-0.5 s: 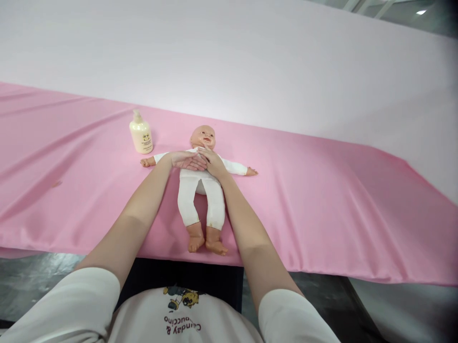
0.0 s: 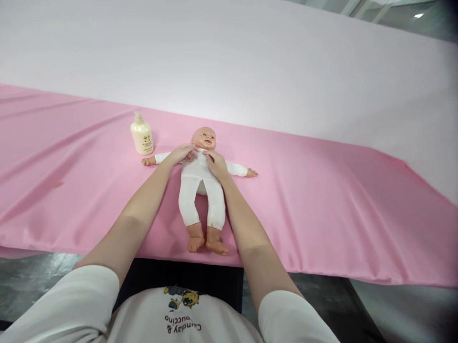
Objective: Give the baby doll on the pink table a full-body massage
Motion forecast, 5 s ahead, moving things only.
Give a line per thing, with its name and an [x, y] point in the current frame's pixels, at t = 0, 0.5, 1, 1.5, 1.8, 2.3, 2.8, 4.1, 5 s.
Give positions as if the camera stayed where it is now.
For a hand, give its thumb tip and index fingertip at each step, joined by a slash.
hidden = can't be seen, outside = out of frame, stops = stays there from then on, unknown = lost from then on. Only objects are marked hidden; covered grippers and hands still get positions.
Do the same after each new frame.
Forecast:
left hand: [195, 147]/[200, 153] [209, 159]/[214, 161] [200, 166]/[204, 156] [205, 175]/[213, 179] [205, 170]/[211, 176] [200, 161]/[206, 156] [199, 162]/[206, 155] [188, 155]/[186, 157] [203, 171]/[212, 172]
right hand: [207, 154]/[201, 154] [193, 176]/[196, 163] [207, 174]/[200, 164] [214, 163]/[208, 155] [207, 167]/[200, 159] [213, 166]/[212, 156] [208, 176]/[199, 173] [223, 162]/[222, 159] [211, 168]/[206, 159]

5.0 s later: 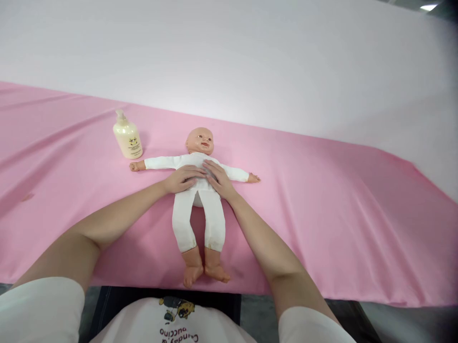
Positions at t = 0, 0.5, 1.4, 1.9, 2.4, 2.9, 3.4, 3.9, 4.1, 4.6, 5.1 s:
left hand: [198, 180]/[207, 180] [185, 163]/[185, 167] [184, 164]/[179, 170] [186, 165]/[177, 150] [181, 153]/[156, 128] [176, 152]/[156, 130] [178, 152]/[163, 130] [181, 154]/[173, 135] [180, 155]/[176, 136] [177, 161]/[187, 150] [170, 148]/[152, 130]
right hand: [206, 176]/[201, 165] [216, 170]/[220, 178] [218, 171]/[235, 161] [227, 165]/[255, 156] [230, 163]/[252, 151] [232, 165]/[258, 153] [229, 162]/[252, 146] [232, 162]/[248, 148] [229, 164]/[242, 149] [220, 170]/[216, 158] [238, 162]/[252, 151]

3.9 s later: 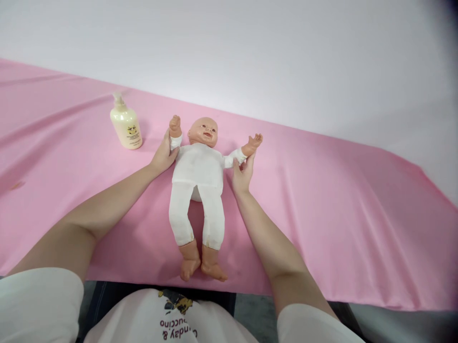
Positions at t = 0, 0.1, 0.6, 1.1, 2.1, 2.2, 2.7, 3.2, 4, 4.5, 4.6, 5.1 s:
left hand: [182, 146]/[174, 125] [181, 148]/[178, 126] [178, 154]/[189, 142] [171, 139]/[151, 118] [178, 147]/[172, 124] [175, 145]/[167, 120] [185, 150]/[190, 141] [164, 135]/[161, 121] [177, 143]/[176, 127] [182, 148]/[185, 136] [185, 151]/[192, 143] [161, 133]/[157, 121]
right hand: [237, 157]/[254, 143] [234, 159]/[248, 143] [222, 165]/[220, 152] [243, 157]/[259, 146] [237, 157]/[245, 142] [243, 156]/[247, 142] [221, 163]/[219, 151] [246, 159]/[255, 146] [238, 158]/[244, 144] [227, 161]/[226, 148] [224, 163]/[220, 151] [244, 157]/[253, 145]

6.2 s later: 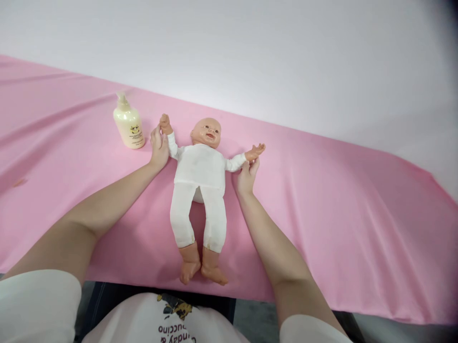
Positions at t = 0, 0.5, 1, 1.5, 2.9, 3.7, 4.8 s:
left hand: [166, 135]/[163, 122] [186, 150]/[193, 138] [177, 140]/[176, 121] [175, 139]/[173, 123] [187, 153]/[191, 139] [184, 150]/[185, 132] [180, 143]/[178, 130]
right hand: [246, 159]/[256, 146] [228, 162]/[229, 149] [239, 160]/[241, 148] [241, 160]/[242, 148] [227, 162]/[231, 150] [232, 160]/[237, 149] unknown

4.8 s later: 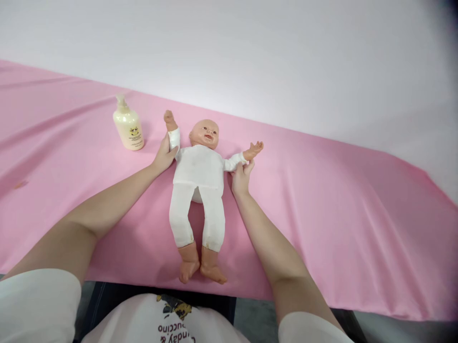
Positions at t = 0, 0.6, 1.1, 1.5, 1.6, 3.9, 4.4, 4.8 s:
left hand: [179, 145]/[176, 131] [182, 150]/[186, 138] [179, 146]/[180, 134] [181, 153]/[189, 140] [181, 151]/[184, 136] [177, 143]/[166, 121] [182, 153]/[192, 142] [177, 143]/[162, 121]

